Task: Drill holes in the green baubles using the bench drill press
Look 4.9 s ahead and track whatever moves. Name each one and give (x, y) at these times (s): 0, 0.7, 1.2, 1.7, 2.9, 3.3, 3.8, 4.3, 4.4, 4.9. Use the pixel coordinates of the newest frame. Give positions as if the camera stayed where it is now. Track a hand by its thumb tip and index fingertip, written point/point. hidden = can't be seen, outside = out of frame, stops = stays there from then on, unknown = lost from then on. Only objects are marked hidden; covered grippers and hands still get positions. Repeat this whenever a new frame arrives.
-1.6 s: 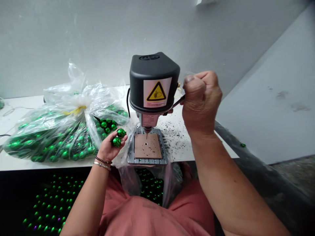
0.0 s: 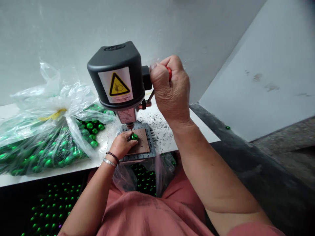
drill press feed lever with red knob: (156, 89) (158, 116) (156, 122) (153, 91) (151, 86) (152, 86) (152, 86) (157, 110) (158, 114) (156, 118)
shiny green bauble: (134, 137) (134, 138) (134, 138) (135, 156) hidden hidden hidden hidden hidden hidden
shiny green bauble: hidden hidden hidden hidden (124, 140) (130, 137) (134, 138) stops
left hand: (137, 141)/(137, 137) (136, 142)/(137, 138) (137, 141)/(137, 137) (137, 160)/(137, 152) (124, 138)/(124, 134) (134, 139)/(133, 133) (137, 142)/(137, 133) stops
right hand: (153, 62)/(160, 78) (158, 121)/(159, 121) (157, 129)/(158, 126) (155, 61)/(157, 78) (149, 54)/(158, 69) (148, 54)/(159, 69) (149, 52)/(158, 68) (159, 108)/(159, 111) (158, 117)/(158, 117) (159, 126)/(158, 124)

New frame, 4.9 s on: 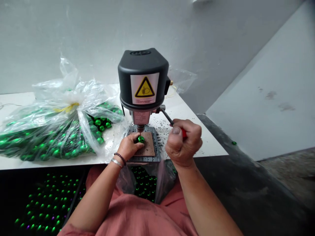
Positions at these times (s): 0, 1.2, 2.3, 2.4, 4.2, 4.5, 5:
drill press feed lever with red knob: (172, 123) (173, 99) (174, 102) (174, 102) (173, 120) (172, 123) (174, 100)
shiny green bauble: hidden hidden (119, 136) (122, 137) (141, 140) (141, 140) (139, 141)
left hand: (143, 144)/(143, 135) (116, 130)/(118, 127) (116, 134)/(119, 129) (120, 136)/(122, 132) (142, 144)/(142, 138) stops
right hand: (173, 131)/(173, 129) (182, 78)/(176, 90) (182, 87)/(177, 93) (181, 87)/(177, 93) (172, 127)/(173, 125) (170, 133)/(172, 130) (185, 81)/(178, 92)

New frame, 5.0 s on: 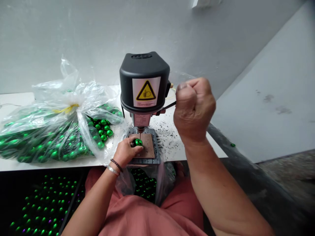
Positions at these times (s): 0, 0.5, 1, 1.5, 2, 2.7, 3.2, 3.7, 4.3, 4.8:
drill press feed lever with red knob: (175, 103) (177, 102) (176, 100) (178, 97) (177, 98) (174, 123) (171, 125) (173, 122) (173, 101) (175, 102)
shiny green bauble: hidden (128, 151) (132, 140) (140, 141) (141, 141) (141, 141) (140, 142) (140, 142) hidden hidden
left hand: (141, 147)/(140, 140) (123, 133)/(132, 142) (136, 142)/(134, 137) (143, 146)/(142, 137) (144, 145)/(144, 140) (144, 145)/(142, 138) (143, 145)/(142, 137) (143, 144)/(143, 139) (111, 131)/(111, 127) (116, 133)/(115, 128)
right hand: (186, 84)/(179, 95) (184, 82)/(180, 92) (186, 77)/(179, 91) (182, 72)/(182, 88) (182, 75)/(180, 89) (175, 129)/(174, 128) (174, 134)/(172, 130) (180, 122)/(174, 121) (184, 79)/(177, 92) (186, 84)/(177, 94)

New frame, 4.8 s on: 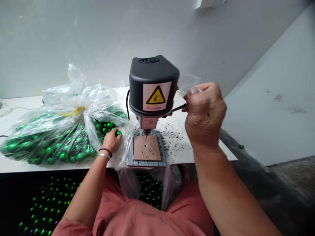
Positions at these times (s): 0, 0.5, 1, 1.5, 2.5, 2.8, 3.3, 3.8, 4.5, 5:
drill press feed lever with red knob: (185, 106) (187, 106) (186, 97) (186, 100) (178, 132) (186, 111) (185, 104) (186, 101) (186, 98) (189, 115)
shiny green bauble: (119, 134) (136, 139) (143, 141) (146, 143) (146, 144) (145, 144) hidden hidden hidden hidden
shiny green bauble: hidden (130, 147) hidden hidden hidden hidden (134, 156) (139, 144) (145, 143) (146, 143)
left hand: (121, 135)/(120, 130) (135, 140)/(136, 139) (146, 145)/(143, 140) (148, 148)/(147, 141) (148, 148)/(146, 142) (147, 147)/(146, 142) (138, 142)/(142, 149) (143, 147)/(141, 142) (148, 146)/(146, 139) (149, 147)/(149, 144)
right hand: (197, 87)/(186, 98) (199, 87)/(189, 98) (193, 69)/(191, 88) (193, 75)/(192, 91) (179, 142)/(179, 139) (196, 101)/(190, 110) (195, 83)/(189, 98) (194, 77)/(191, 94) (192, 70)/(195, 89) (191, 110)/(191, 115)

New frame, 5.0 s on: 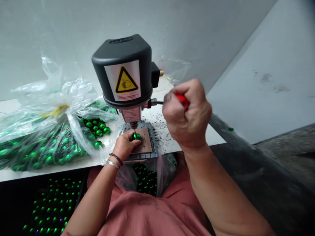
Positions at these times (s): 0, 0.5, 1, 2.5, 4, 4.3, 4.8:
drill press feed lever with red knob: (166, 103) (161, 123) (161, 88) (163, 87) (166, 106) (166, 115) (163, 119)
shiny green bauble: (136, 136) (136, 137) (136, 146) hidden hidden hidden hidden
shiny green bauble: hidden hidden hidden (121, 136) (136, 137) stops
left hand: (139, 141)/(139, 137) (139, 141)/(139, 137) (140, 151)/(141, 145) (121, 136)/(121, 135) (139, 142)/(137, 133) stops
right hand: (168, 96)/(169, 103) (162, 133)/(162, 131) (166, 57)/(165, 77) (169, 59)/(165, 79) (169, 101)/(169, 107) (168, 116)/(167, 119) (166, 125)/(164, 124)

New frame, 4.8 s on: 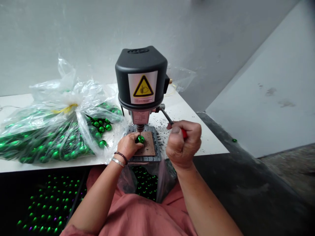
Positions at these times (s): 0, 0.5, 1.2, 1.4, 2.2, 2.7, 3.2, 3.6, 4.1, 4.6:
drill press feed lever with red knob: (172, 123) (175, 116) (175, 100) (175, 101) (175, 102) (177, 101) (170, 90) (171, 91) (172, 88) (173, 117)
shiny green bauble: (141, 140) (140, 140) (141, 161) (142, 166) hidden hidden hidden hidden hidden hidden
shiny green bauble: hidden hidden hidden hidden (129, 159) (133, 145) (134, 140) (137, 138) (141, 139) (141, 140)
left hand: (142, 144)/(141, 137) (142, 144)/(141, 137) (143, 170)/(146, 160) (145, 178)/(147, 161) (125, 149)/(131, 152) (136, 145)/(133, 140) (138, 141)/(134, 136) (141, 142)/(139, 135) (144, 144)/(144, 135) (144, 144)/(144, 136)
right hand: (174, 129)/(172, 128) (180, 115)/(176, 116) (186, 76)/(180, 92) (184, 78)/(181, 93) (184, 81)/(179, 95) (185, 81)/(181, 95) (176, 53)/(180, 72) (177, 55)/(180, 72) (177, 55)/(181, 73) (176, 121)/(177, 122)

